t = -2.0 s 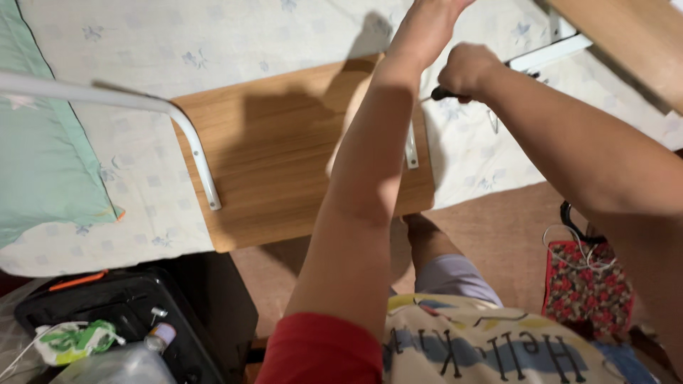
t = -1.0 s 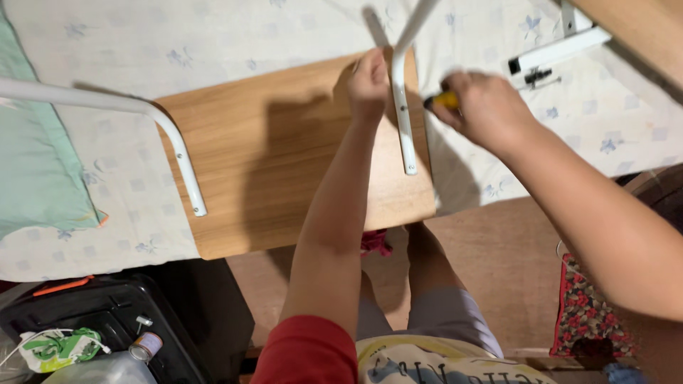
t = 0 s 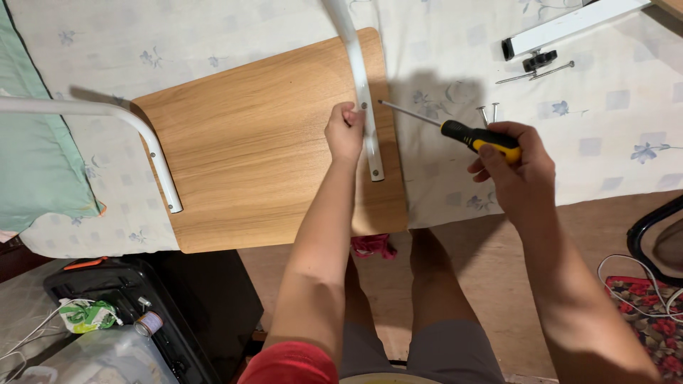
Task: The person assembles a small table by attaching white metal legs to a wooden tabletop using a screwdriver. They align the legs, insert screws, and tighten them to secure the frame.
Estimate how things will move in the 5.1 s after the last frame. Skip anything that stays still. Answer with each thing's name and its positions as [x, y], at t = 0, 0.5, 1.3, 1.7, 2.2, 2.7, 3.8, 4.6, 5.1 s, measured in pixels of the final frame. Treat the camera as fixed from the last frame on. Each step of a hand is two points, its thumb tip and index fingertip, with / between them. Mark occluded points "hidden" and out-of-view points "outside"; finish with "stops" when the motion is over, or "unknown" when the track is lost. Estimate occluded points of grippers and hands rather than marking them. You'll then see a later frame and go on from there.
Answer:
black and yellow screwdriver: [450, 129] [473, 119] [452, 115] [451, 126] [389, 224] [315, 237] [262, 154] [204, 211] [253, 269]
wooden tabletop with two white tubes: [272, 147] [267, 147] [269, 139] [281, 140] [271, 165] [278, 172] [275, 79] [283, 92] [305, 104]
left hand: [365, 115]/[358, 110] [369, 118]/[351, 114] [383, 128]/[358, 101] [378, 130]/[361, 105] [330, 206]/[323, 187] [287, 250]/[303, 225] [276, 137]/[270, 119] [241, 205]/[220, 212] [285, 237]/[267, 236]
right hand: [486, 147]/[493, 129] [493, 144]/[498, 128] [476, 138]/[483, 117] [495, 145]/[504, 128] [404, 249]/[405, 223] [333, 262]/[334, 245] [295, 182]/[295, 164] [246, 230]/[249, 211] [290, 272]/[289, 252]

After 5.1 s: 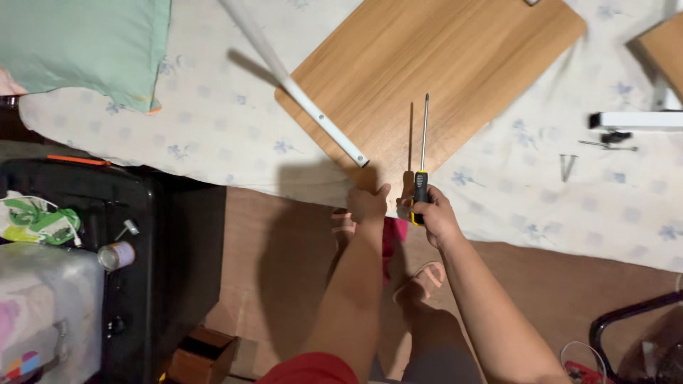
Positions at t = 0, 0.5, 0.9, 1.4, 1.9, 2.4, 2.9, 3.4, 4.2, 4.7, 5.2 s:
black and yellow screwdriver: [422, 177] [561, 206] [636, 198] [681, 152] outside outside outside stops
wooden tabletop with two white tubes: [429, 73] [436, 35] stops
narrow wooden board: [664, 51] [664, 51] [664, 51] [664, 51] [664, 51] [664, 51] [636, 95] outside outside outside outside
pair of silver screws: [567, 166] [567, 166] [567, 166] [586, 103] [635, 100] [656, 108] stops
left hand: [389, 187]/[358, 189] [484, 181]/[465, 158] [561, 152]/[550, 138] [589, 131]/[583, 113] [632, 112]/[606, 103] outside outside outside outside outside outside
right hand: [414, 208]/[412, 191] [507, 226]/[507, 209] [570, 220]/[571, 201] [611, 189]/[609, 173] [650, 200]/[648, 186] [672, 200]/outside outside outside outside unknown

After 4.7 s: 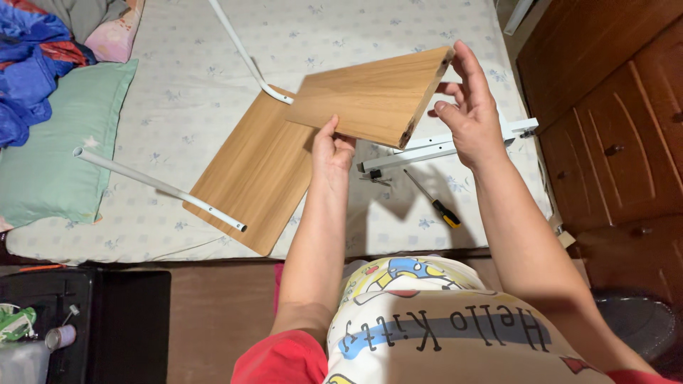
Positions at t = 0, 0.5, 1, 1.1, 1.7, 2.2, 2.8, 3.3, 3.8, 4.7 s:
narrow wooden board: [368, 98] [395, 99] [401, 100] [402, 101] [390, 118] [352, 92] [357, 125] [365, 143] [277, 228] [208, 331]
left hand: [334, 116]/[335, 111] [362, 120]/[366, 115] [370, 121]/[374, 118] [371, 121]/[375, 118] [375, 127]/[376, 121] [359, 155]/[353, 141] [324, 119]/[318, 103] [346, 145]/[334, 137] [276, 242]/[259, 226] [218, 341]/[211, 339]
right hand: [439, 109]/[458, 47] [428, 110]/[443, 52] [400, 129]/[448, 51] [391, 136]/[451, 53] [473, 98]/[510, 67] [371, 96]/[408, 41] [376, 114]/[390, 95] [385, 139]/[393, 121] [298, 221]/[297, 203] [239, 303]/[229, 292]

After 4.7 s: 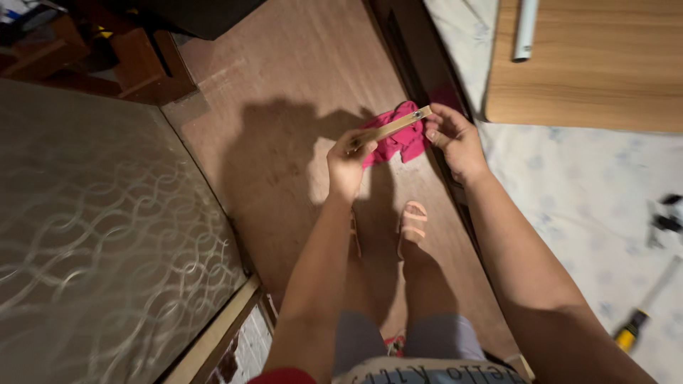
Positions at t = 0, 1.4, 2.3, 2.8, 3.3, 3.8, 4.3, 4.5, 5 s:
narrow wooden board: [390, 129] [589, 147] outside outside outside outside outside outside outside
pink cloth: [397, 139] [484, 219] [546, 263] [575, 257] stops
left hand: [374, 145]/[371, 135] [614, 142]/[599, 94] outside outside outside outside outside outside outside
right hand: [428, 136]/[431, 111] [496, 220]/[499, 207] [557, 271]/[586, 252] [655, 306]/outside outside outside outside outside outside

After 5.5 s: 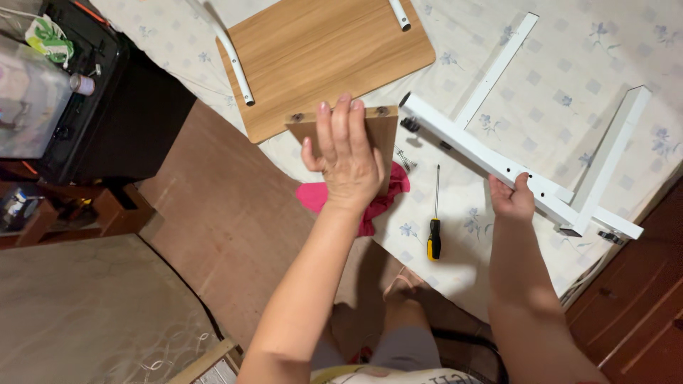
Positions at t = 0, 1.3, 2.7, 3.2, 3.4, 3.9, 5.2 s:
narrow wooden board: [368, 144] [357, 160] [376, 185] [379, 196] [379, 196] [387, 188] [369, 199]
white T-shaped metal leg with black knob: [499, 165] [425, 116] [403, 117] [406, 129] [406, 140] [381, 148] [338, 171]
left hand: [363, 141]/[354, 102] [359, 159]/[352, 122] [332, 164]/[301, 138] [391, 156]/[372, 93] [406, 143]/[395, 118] [363, 144]/[352, 122] [343, 157]/[331, 135]
right hand: [528, 174]/[518, 168] [474, 116]/[476, 110] [450, 93]/[459, 88] [451, 100]/[460, 99] [451, 106]/[458, 104] [438, 141]/[449, 112] [420, 141]/[431, 115]

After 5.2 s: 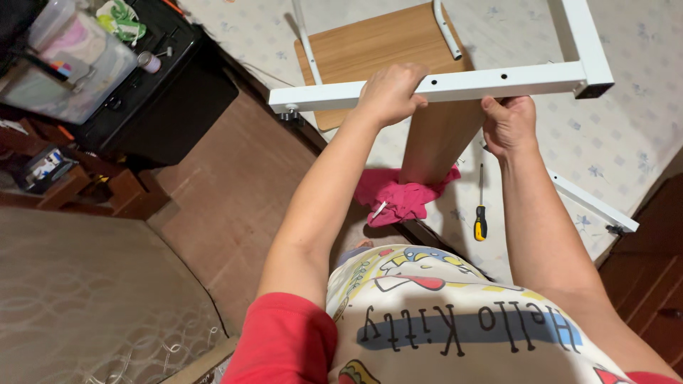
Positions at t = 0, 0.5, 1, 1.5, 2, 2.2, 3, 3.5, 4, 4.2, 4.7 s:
narrow wooden board: [440, 137] [451, 141] [454, 140] [451, 146] [451, 141] [450, 139] [461, 110] [457, 115] [466, 129] [460, 134] [452, 145]
white T-shaped metal leg with black knob: [443, 86] [452, 91] [456, 91] [444, 92] [441, 92] [434, 92] [457, 80] [437, 86] [441, 92] [436, 94] [445, 99]
long silver bolt: hidden hidden hidden hidden hidden hidden hidden [459, 165] [536, 126] [550, 83] [473, 147]
left hand: [425, 102]/[419, 84] [433, 107]/[424, 86] [433, 109]/[425, 85] [470, 113]/[468, 83] [465, 106]/[467, 80] [458, 103]/[459, 74] [462, 96]/[457, 70] [457, 101]/[451, 76] [474, 110]/[470, 86] [473, 112]/[469, 89] [481, 114]/[471, 90]
right hand: [484, 98]/[493, 82] [497, 104]/[503, 86] [512, 97]/[508, 82] [501, 101]/[500, 87] [503, 115]/[506, 97] [529, 138]/[531, 125] [440, 167]/[444, 166] [456, 165]/[457, 160] [540, 123]/[549, 115] [564, 69]/[570, 64] [474, 131]/[479, 119]

